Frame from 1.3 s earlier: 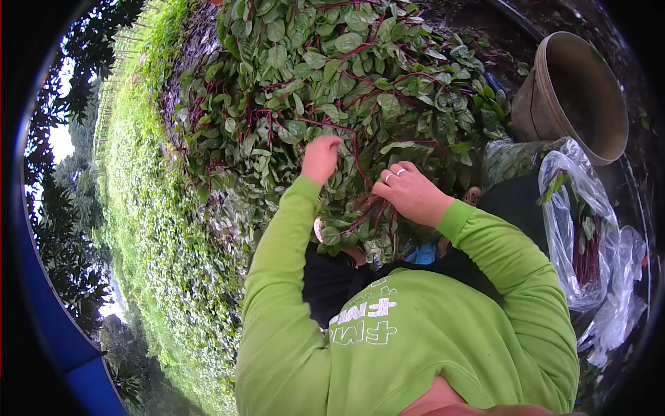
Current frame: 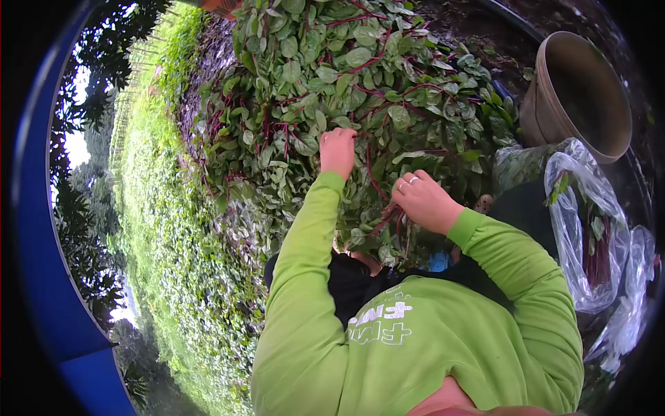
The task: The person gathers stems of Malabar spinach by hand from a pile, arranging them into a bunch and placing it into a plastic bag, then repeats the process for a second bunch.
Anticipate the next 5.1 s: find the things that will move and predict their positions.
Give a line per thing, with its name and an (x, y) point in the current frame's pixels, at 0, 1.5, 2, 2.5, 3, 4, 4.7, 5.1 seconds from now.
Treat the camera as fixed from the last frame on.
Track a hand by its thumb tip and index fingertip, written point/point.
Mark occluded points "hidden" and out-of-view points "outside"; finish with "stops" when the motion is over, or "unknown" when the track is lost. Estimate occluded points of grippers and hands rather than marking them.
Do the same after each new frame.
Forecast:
bunch of red-stemmed Malabar spinach: (410, 203) (417, 187) (417, 188) (413, 186) (417, 190) (418, 185) (419, 193) (417, 196)
left hand: (353, 139)/(355, 134) (409, 95)/(408, 86) (349, 114)/(352, 111) (349, 161)/(350, 147) (388, 181)/(395, 173) (414, 202)/(403, 169) (400, 140)/(385, 118) (403, 139)/(373, 108)
right hand: (405, 202)/(402, 197) (407, 180)/(405, 176) (411, 183)/(411, 179) (411, 174)/(405, 167) (409, 185)/(404, 180) (413, 182)/(405, 164) (415, 191)/(413, 186) (413, 196)/(412, 192)

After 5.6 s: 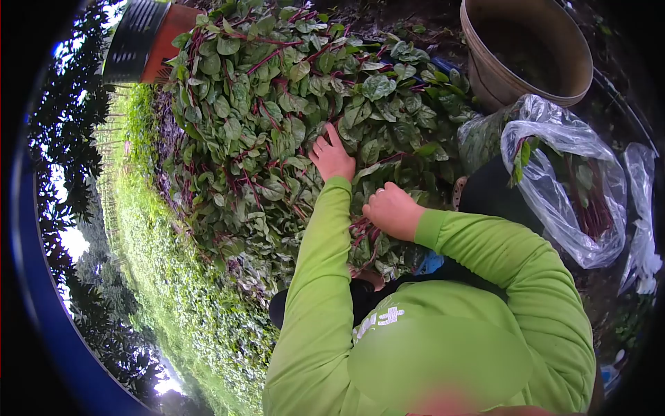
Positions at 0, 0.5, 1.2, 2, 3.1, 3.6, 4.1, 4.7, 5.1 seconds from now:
bunch of red-stemmed Malabar spinach: (384, 213) (385, 209) (384, 211) (386, 211) (381, 225) (375, 231) (378, 234) (382, 238) (383, 256)
left hand: (345, 157)/(326, 125) (326, 139)/(323, 113) (239, 79)/(244, 45) (298, 167)/(292, 149) (332, 219)/(333, 208) (327, 215)/(318, 201) (335, 219)/(337, 205) (291, 260)/(285, 257) (353, 225)/(361, 235)
right hand: (379, 218)/(378, 214) (379, 213)/(378, 211) (380, 215)/(377, 211) (381, 208)/(379, 205) (368, 223)/(365, 218) (367, 227)/(364, 223) (368, 232)/(366, 228) (369, 238)/(367, 235) (374, 259)/(366, 252)

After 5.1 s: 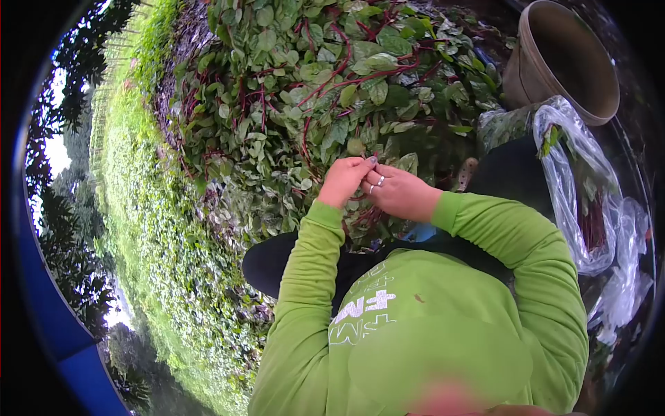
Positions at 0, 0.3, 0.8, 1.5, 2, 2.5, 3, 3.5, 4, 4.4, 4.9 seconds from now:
bunch of red-stemmed Malabar spinach: (393, 198) (393, 200) (389, 211) (388, 217) (387, 220) (392, 217) (392, 197) (420, 142) (413, 136) (407, 145) (400, 153)
left hand: (370, 158)/(372, 172) (345, 157)/(340, 162) (375, 179)/(377, 189) (356, 158)/(360, 162) (390, 184)/(381, 183) (400, 192)/(403, 189) (258, 160)/(252, 158) (402, 79)/(405, 73) (363, 117)/(369, 105) (351, 65)/(344, 55) (327, 101)/(331, 95)
right hand: (383, 198)/(376, 189) (387, 202)/(384, 196) (375, 221)/(358, 207) (379, 229)/(373, 222) (376, 229)/(364, 221) (378, 223)/(364, 210) (383, 200)/(377, 194) (410, 126)/(410, 125) (401, 124)/(400, 121) (399, 139)/(396, 135) (389, 142)/(386, 135)

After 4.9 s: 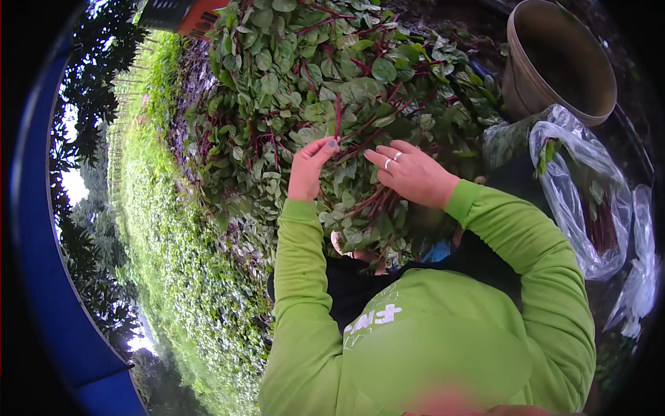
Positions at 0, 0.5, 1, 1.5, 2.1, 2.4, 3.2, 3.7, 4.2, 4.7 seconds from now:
bunch of red-stemmed Malabar spinach: (403, 189) (402, 199) (400, 221) (403, 225) (404, 223) (406, 213) (412, 187) (410, 185) (410, 186) (405, 190)
left hand: (331, 144)/(335, 137) (367, 189)/(370, 185) (341, 202)/(339, 194) (360, 208)/(359, 200) (352, 199)/(352, 189) (356, 197)/(369, 189) (376, 141)/(374, 133) (369, 157)/(373, 146) (351, 138)/(352, 127) (401, 209)/(380, 175)
right hand: (391, 179)/(389, 173) (389, 197)/(385, 192) (391, 223)/(389, 220) (394, 232)/(395, 230) (394, 229)/(395, 226) (394, 213)/(394, 211) (400, 178)/(398, 174) (400, 175)/(397, 172) (399, 178)/(380, 172) (396, 180)/(391, 176)

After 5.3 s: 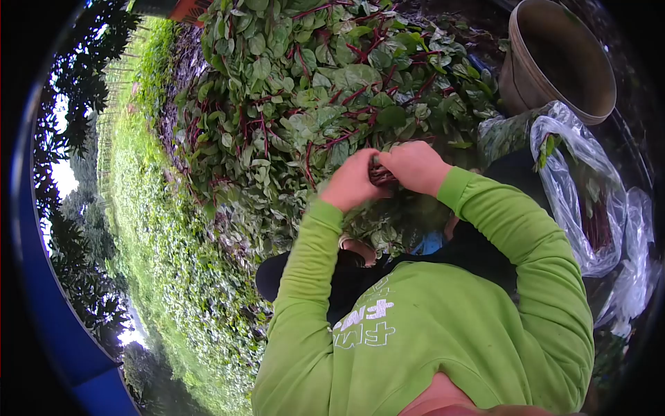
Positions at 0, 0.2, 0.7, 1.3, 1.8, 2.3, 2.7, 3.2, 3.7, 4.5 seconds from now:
bunch of red-stemmed Malabar spinach: (401, 174) (398, 176) (401, 173) (398, 199) (397, 192) (396, 192) (398, 193) (398, 189) (403, 190) (402, 180)
left hand: (383, 184)/(378, 154) (346, 109)/(342, 96) (359, 156)/(367, 147) (307, 126)/(305, 115) (299, 117)/(297, 116) (362, 168)/(370, 160) (343, 110)/(344, 101) (321, 116)/(325, 112) (253, 198)/(256, 196) (368, 136)/(357, 130)
right hand: (395, 170)/(392, 164) (394, 169)/(391, 166) (392, 163)/(392, 158) (392, 198)/(390, 196) (390, 189)/(390, 187) (389, 189)/(389, 186) (392, 189)/(390, 186) (391, 183)/(389, 181) (398, 184)/(395, 181) (393, 168)/(392, 163)

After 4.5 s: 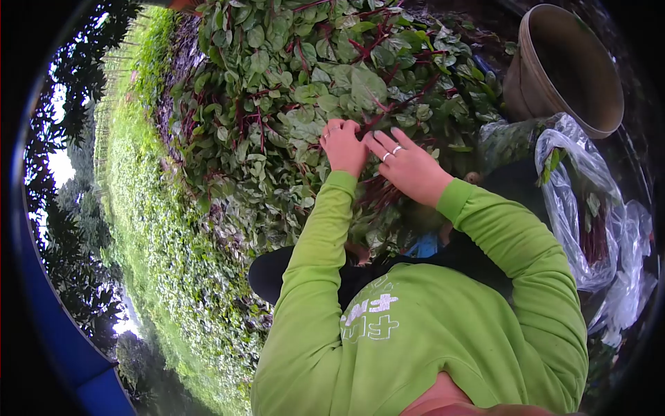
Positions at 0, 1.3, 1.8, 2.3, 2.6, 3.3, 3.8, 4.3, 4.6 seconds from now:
left hand: (367, 136)/(356, 129) (287, 187)/(294, 181) (372, 183)/(363, 181) (351, 172)/(344, 172) (334, 179)/(335, 179) (370, 136)/(370, 131) (368, 140)/(370, 135) (359, 100)/(358, 92) (360, 117)/(358, 111)
right hand: (392, 172)/(390, 166) (399, 188)/(391, 184) (396, 185)/(390, 181) (394, 188)/(387, 183) (389, 192)/(381, 188) (394, 177)/(392, 174) (394, 169)/(391, 158) (393, 174)/(391, 169) (391, 166)/(390, 158)

